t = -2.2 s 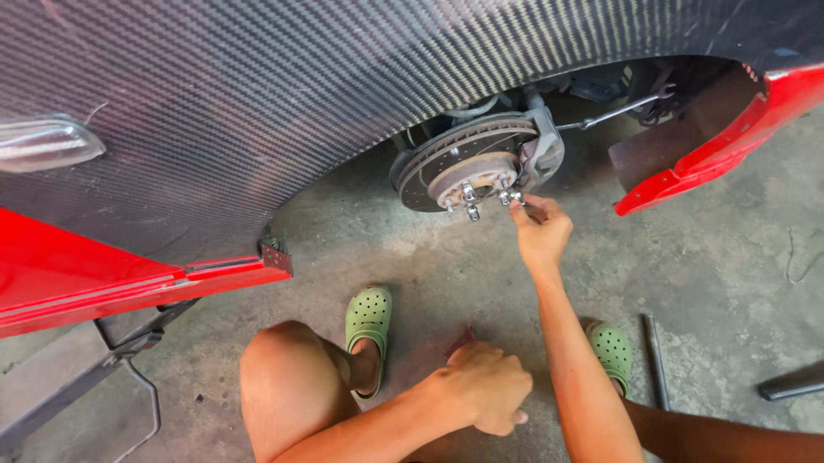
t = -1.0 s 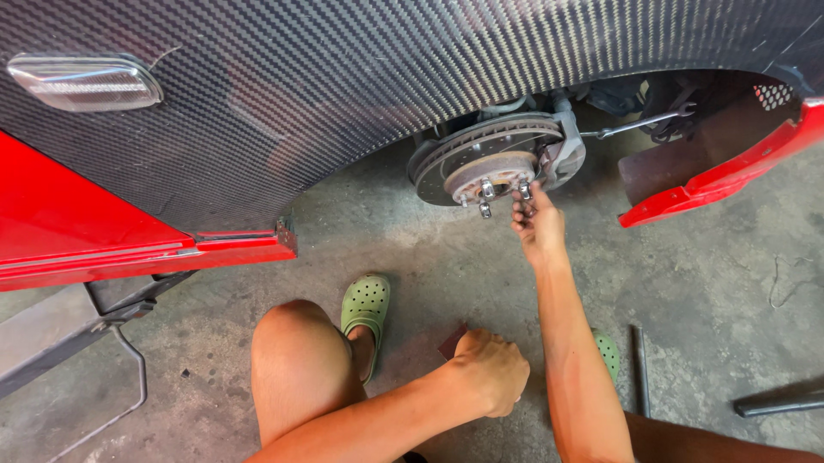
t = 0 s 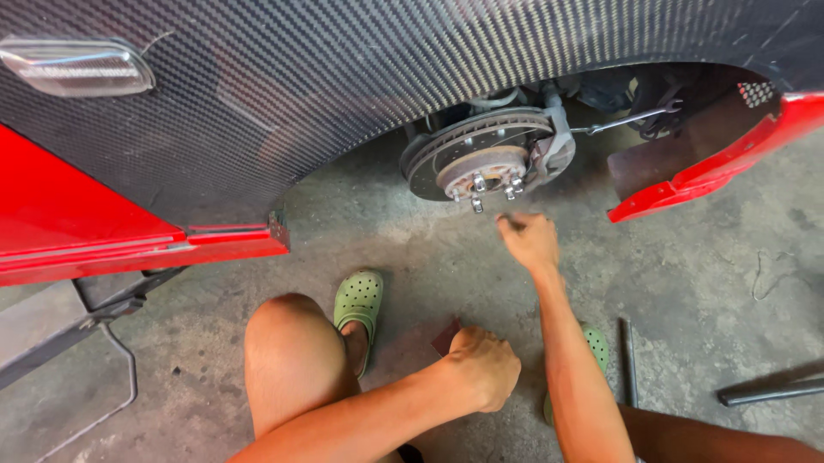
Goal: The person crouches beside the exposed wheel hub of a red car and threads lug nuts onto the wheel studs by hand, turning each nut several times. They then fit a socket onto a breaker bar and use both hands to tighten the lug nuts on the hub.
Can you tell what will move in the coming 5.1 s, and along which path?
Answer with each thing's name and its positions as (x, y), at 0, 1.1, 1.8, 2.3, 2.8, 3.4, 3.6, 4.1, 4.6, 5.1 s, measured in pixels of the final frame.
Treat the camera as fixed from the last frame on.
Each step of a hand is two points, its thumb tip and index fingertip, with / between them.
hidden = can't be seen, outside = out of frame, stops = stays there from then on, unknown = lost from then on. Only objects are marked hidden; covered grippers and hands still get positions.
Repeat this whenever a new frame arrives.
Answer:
left hand: (480, 389)/(485, 384) (497, 393)/(497, 386) (483, 394)/(489, 384) (486, 389)/(489, 381) (485, 390)/(488, 383) (490, 386)/(492, 378) (485, 390)/(489, 386) (483, 386)/(488, 382) (490, 390)/(494, 380) (488, 396)/(489, 392)
right hand: (505, 218)/(522, 192) (534, 176)/(520, 196) (538, 172)/(516, 187) (529, 172)/(512, 189) (532, 171)/(520, 191) (531, 168)/(519, 191) (520, 170)/(516, 191) (528, 168)/(508, 179) (524, 164)/(515, 187) (517, 159)/(508, 183)

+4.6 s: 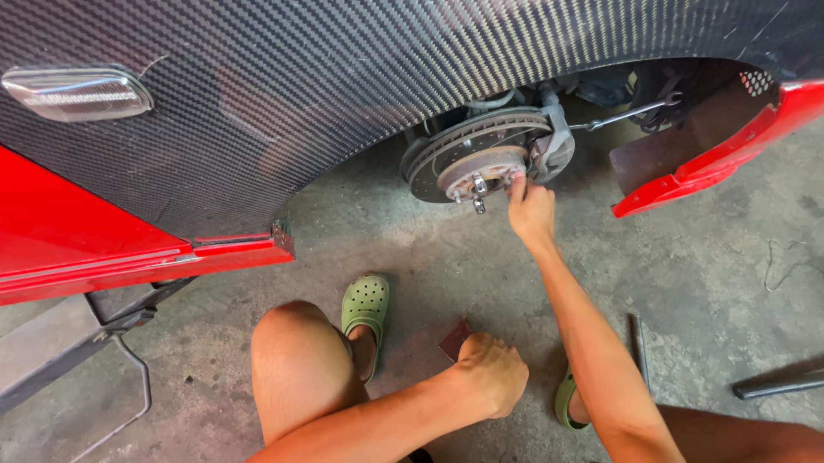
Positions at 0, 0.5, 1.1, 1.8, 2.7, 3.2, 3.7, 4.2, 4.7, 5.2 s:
left hand: (491, 392)/(495, 383) (490, 399)/(491, 395) (494, 396)/(498, 387) (491, 397)/(495, 392) (505, 388)/(511, 356) (503, 393)/(502, 393) stops
right hand: (520, 166)/(512, 188) (512, 161)/(505, 185) (526, 172)/(503, 189) (515, 173)/(504, 187) (471, 199)/(473, 205) (482, 199)/(463, 212) (481, 197)/(468, 208) (504, 191)/(499, 202) (543, 188)/(512, 209) (493, 215)/(498, 193)

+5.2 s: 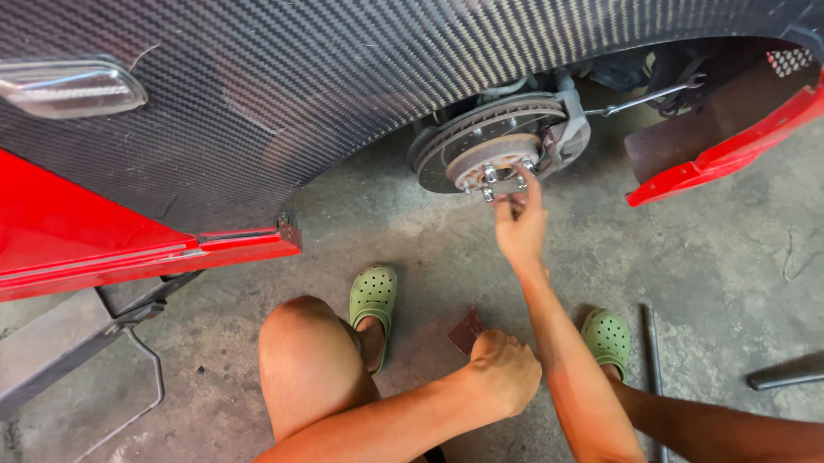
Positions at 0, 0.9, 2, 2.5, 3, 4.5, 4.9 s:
right hand: (503, 200)/(508, 177) (509, 162)/(481, 183) (561, 160)/(549, 166) (539, 167)/(512, 178) (528, 167)/(528, 169) (526, 169)/(534, 170) (537, 167)/(527, 171)

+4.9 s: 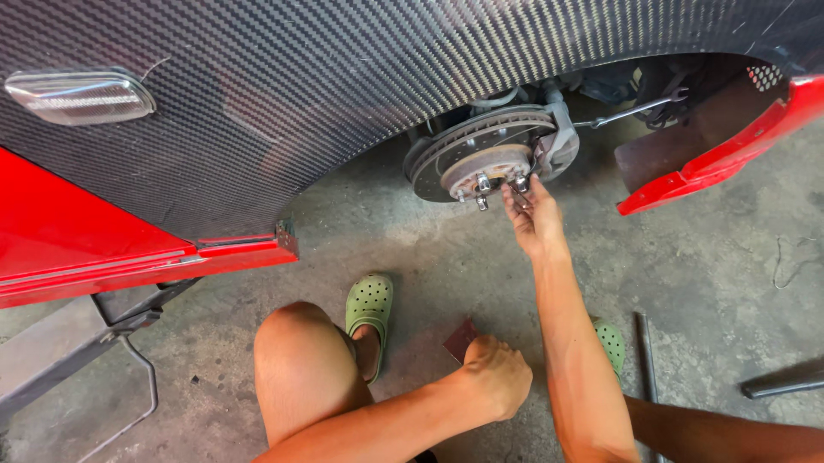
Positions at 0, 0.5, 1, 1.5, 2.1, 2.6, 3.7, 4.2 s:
chrome lug nut: (521, 184) (535, 204) (570, 331) (433, 193) (471, 204) (487, 210) (500, 217) (503, 219)
chrome lug nut: hidden hidden hidden (404, 238) (427, 244) (440, 247) (452, 251) (454, 253)
left hand: (497, 391)/(499, 387) (534, 313)/(513, 278) (562, 338)/(590, 309) (454, 202)/(445, 183) (494, 219)/(475, 194) (510, 226)/(492, 196) (523, 233)/(506, 202) (525, 235)/(509, 207)
right hand: (529, 179)/(519, 182) (540, 219)/(539, 203) (578, 327)/(572, 303) (509, 214)/(479, 226) (494, 176)/(470, 189) (494, 181)/(478, 187) (499, 181)/(483, 183) (491, 183)/(483, 182)

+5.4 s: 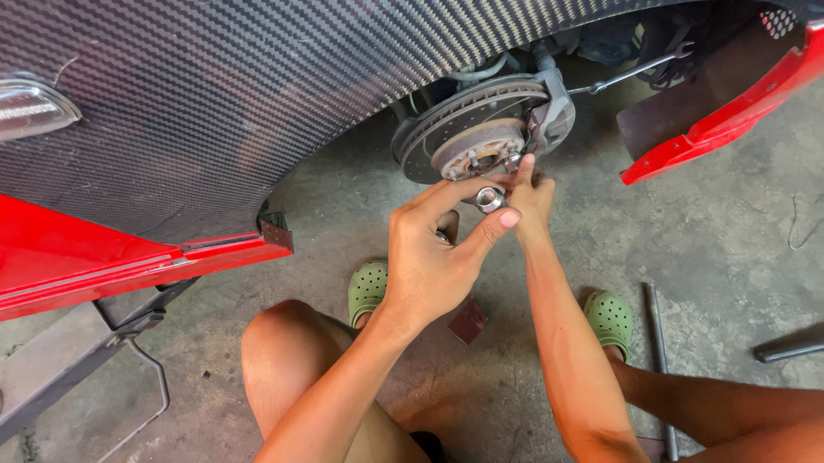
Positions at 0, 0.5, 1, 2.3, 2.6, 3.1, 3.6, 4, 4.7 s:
chrome lug nut: (489, 199) (493, 201) (497, 202) (499, 205) (504, 207) (506, 207) (498, 207) (501, 203) (504, 202)
left hand: (514, 213)/(497, 188) (517, 217)/(498, 188) (521, 217)/(505, 188) (522, 226)/(502, 198) (524, 233)/(503, 205) (526, 232)/(507, 198) (524, 221)/(507, 186) (525, 222)/(506, 192) (526, 222)/(508, 193)
right hand: (525, 154)/(510, 169) (528, 157)/(515, 167) (533, 157)/(500, 167) (540, 149)/(522, 172) (538, 149)/(518, 169) (540, 146)/(520, 167) (540, 148)/(509, 168) (524, 149)/(508, 165) (536, 140)/(514, 157)

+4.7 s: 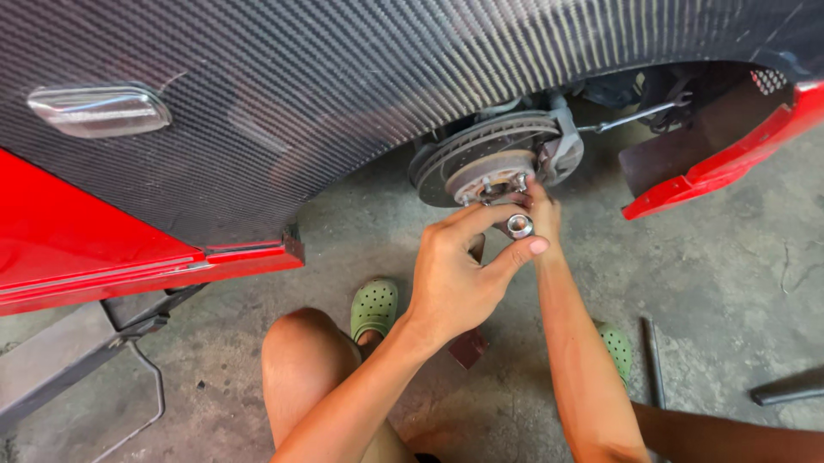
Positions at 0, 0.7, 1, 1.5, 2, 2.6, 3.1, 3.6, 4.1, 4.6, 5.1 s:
chrome lug nut: (519, 226) (528, 256) (536, 266) (527, 255) (487, 254) (489, 198) stops
left hand: (539, 246)/(523, 219) (535, 267)/(538, 233) (541, 277)/(545, 245) (545, 272)/(538, 230) (500, 270)/(490, 246) (481, 278)/(460, 239) (489, 280)/(468, 252) stops
right hand: (541, 174)/(519, 188) (532, 174)/(511, 186) (534, 177)/(513, 190) (527, 179)/(516, 195) (519, 236)/(486, 250) (490, 200)/(499, 199) (497, 195)/(486, 199) (485, 194)/(485, 202) (499, 192)/(477, 200) (499, 191)/(477, 199) (506, 188)/(477, 196)

